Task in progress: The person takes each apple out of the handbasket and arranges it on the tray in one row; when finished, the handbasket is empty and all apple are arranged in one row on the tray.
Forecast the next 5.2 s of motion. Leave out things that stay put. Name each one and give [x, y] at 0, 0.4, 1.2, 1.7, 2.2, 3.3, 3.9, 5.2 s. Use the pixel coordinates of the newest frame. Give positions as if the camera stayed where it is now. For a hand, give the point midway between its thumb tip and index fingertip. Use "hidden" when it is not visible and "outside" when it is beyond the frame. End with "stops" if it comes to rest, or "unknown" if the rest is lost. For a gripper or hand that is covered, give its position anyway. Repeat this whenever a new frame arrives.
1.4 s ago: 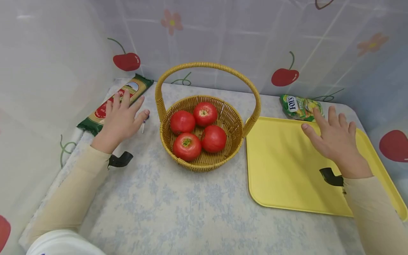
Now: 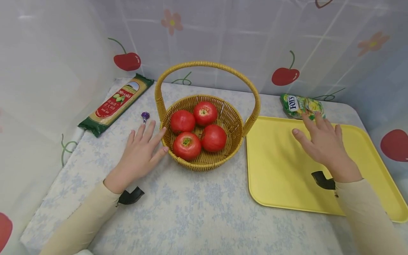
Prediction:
right hand: [300, 121] [288, 125] [270, 132] [257, 140] [246, 142] [209, 137] [205, 136] [208, 141]

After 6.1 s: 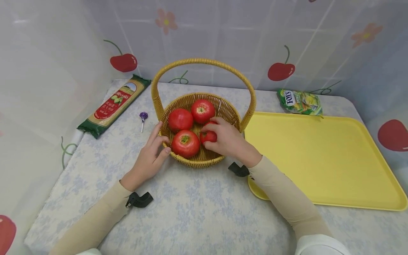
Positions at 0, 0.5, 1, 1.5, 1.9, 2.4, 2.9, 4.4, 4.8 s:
red apple: [212, 136] [213, 137] [228, 145] [256, 148] [271, 139] [277, 132] [278, 125] [264, 128] [263, 127]
right hand: [206, 138] [208, 140] [223, 151] [253, 152] [271, 143] [277, 132] [278, 122] [264, 123] [265, 123]

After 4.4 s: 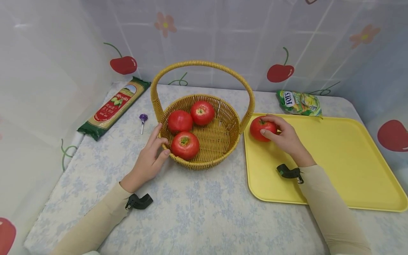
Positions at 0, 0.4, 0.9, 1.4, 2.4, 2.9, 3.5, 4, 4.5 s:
right hand: [263, 124] [264, 124] [268, 127] [268, 125] [280, 118] [274, 124] [249, 138] [213, 141] [192, 140]

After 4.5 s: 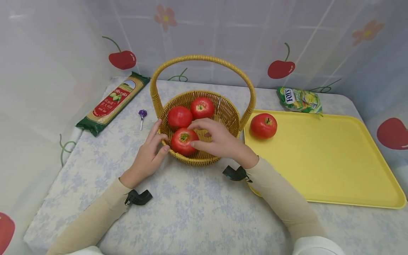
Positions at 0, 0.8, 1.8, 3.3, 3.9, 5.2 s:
red apple: [184, 142] [185, 142] [185, 142] [187, 143] [187, 143] [235, 142]
right hand: [191, 137] [183, 140] [186, 148] [185, 147] [185, 148] [231, 148]

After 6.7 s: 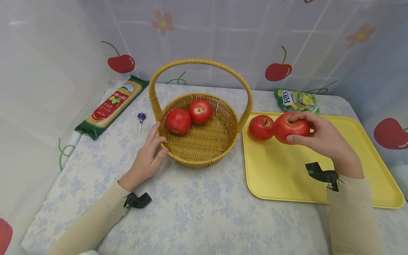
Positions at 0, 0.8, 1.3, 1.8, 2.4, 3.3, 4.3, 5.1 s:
right hand: [291, 129] [295, 123] [293, 125] [290, 126] [289, 130] [291, 129] [298, 123] [270, 127]

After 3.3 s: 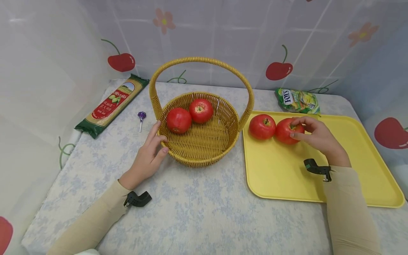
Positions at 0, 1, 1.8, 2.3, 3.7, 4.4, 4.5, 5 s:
red apple: [178, 120] [178, 120] [178, 120] [178, 120] [179, 120] [177, 128] stops
right hand: [292, 128] [299, 123] [271, 126] [245, 136] [181, 111] [173, 123] [172, 125] [173, 130]

